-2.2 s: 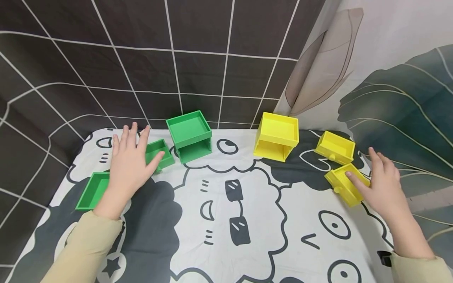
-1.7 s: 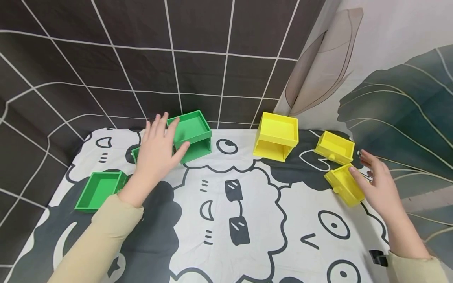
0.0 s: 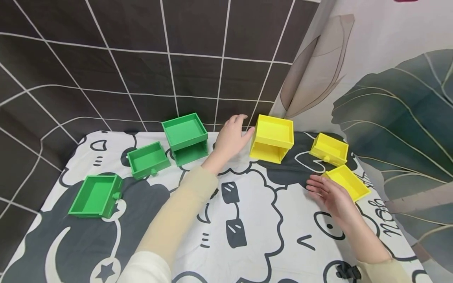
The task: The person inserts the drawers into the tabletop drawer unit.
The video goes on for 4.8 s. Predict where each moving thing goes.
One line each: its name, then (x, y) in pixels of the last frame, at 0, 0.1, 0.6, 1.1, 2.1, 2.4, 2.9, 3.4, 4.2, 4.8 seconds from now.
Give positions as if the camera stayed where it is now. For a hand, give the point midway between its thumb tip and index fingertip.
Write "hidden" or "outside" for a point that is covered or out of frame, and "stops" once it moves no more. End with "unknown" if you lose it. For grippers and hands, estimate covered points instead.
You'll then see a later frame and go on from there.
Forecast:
yellow drawer with knob: (346, 183) (346, 183) (346, 183) (346, 183) (346, 183) (346, 183) (346, 183) (349, 181) (345, 180) (331, 174)
left hand: (253, 122) (254, 122) (262, 123) stops
right hand: (320, 177) (322, 178) (325, 185) (331, 185) (338, 185) (339, 185) (339, 185) (339, 185) (343, 189) (333, 187)

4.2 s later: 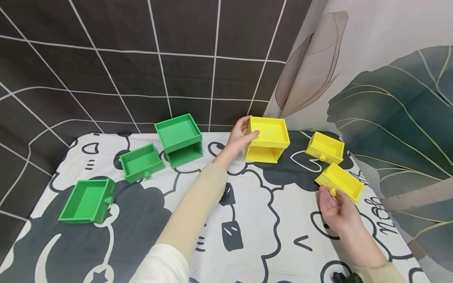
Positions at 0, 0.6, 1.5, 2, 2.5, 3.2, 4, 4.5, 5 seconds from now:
yellow drawer with knob: (340, 182) (326, 176) (300, 174) (287, 172) (277, 167) (272, 161) (268, 160) stops
right hand: (339, 188) (329, 186) (305, 186) (292, 185) (283, 180) (276, 174) (271, 173) (274, 172) (274, 168)

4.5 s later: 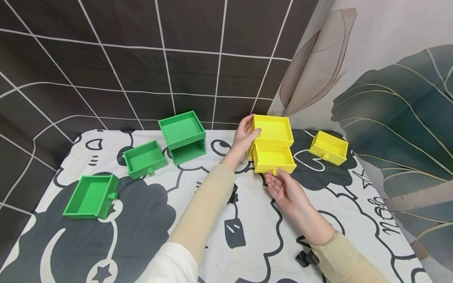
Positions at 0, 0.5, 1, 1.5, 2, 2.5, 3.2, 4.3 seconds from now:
yellow drawer with knob: (274, 159) (273, 157) (272, 155) (271, 151) (271, 149) stops
right hand: (278, 171) (278, 167) (275, 165) (272, 157) (272, 152) (272, 150) (275, 151) (297, 161)

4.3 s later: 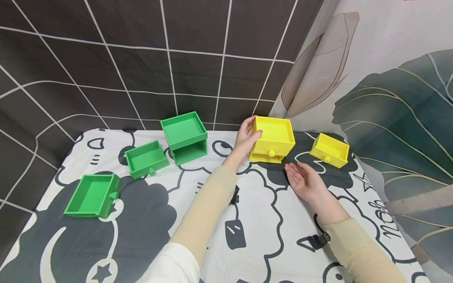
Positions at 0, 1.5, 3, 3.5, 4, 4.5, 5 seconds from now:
right hand: (298, 162) (325, 162) (334, 156) (331, 155) (332, 155) (332, 155) (331, 159)

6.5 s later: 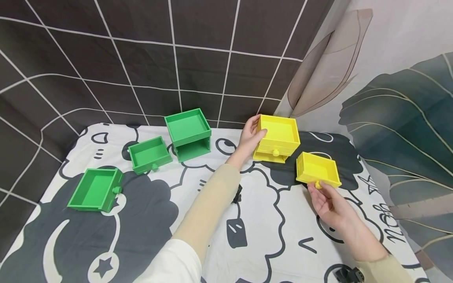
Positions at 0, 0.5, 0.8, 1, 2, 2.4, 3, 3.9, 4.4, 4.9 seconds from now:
yellow drawer with knob: (318, 170) (311, 175) (305, 177) (302, 177) (281, 173) (275, 170) (273, 166) (273, 163) (272, 160) (272, 158)
right hand: (323, 182) (317, 188) (311, 190) (307, 191) (285, 185) (278, 182) (276, 179) (275, 173) (275, 166) (274, 161)

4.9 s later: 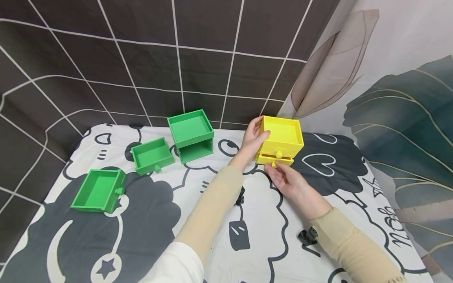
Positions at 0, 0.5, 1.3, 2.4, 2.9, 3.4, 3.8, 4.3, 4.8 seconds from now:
left hand: (270, 124) (270, 123) (269, 123) (270, 122) (267, 129) (259, 150) (243, 160) (220, 165) (194, 171)
right hand: (277, 162) (277, 159) (276, 162) (278, 173) (280, 173) (277, 169) (273, 164) (261, 151) (247, 140)

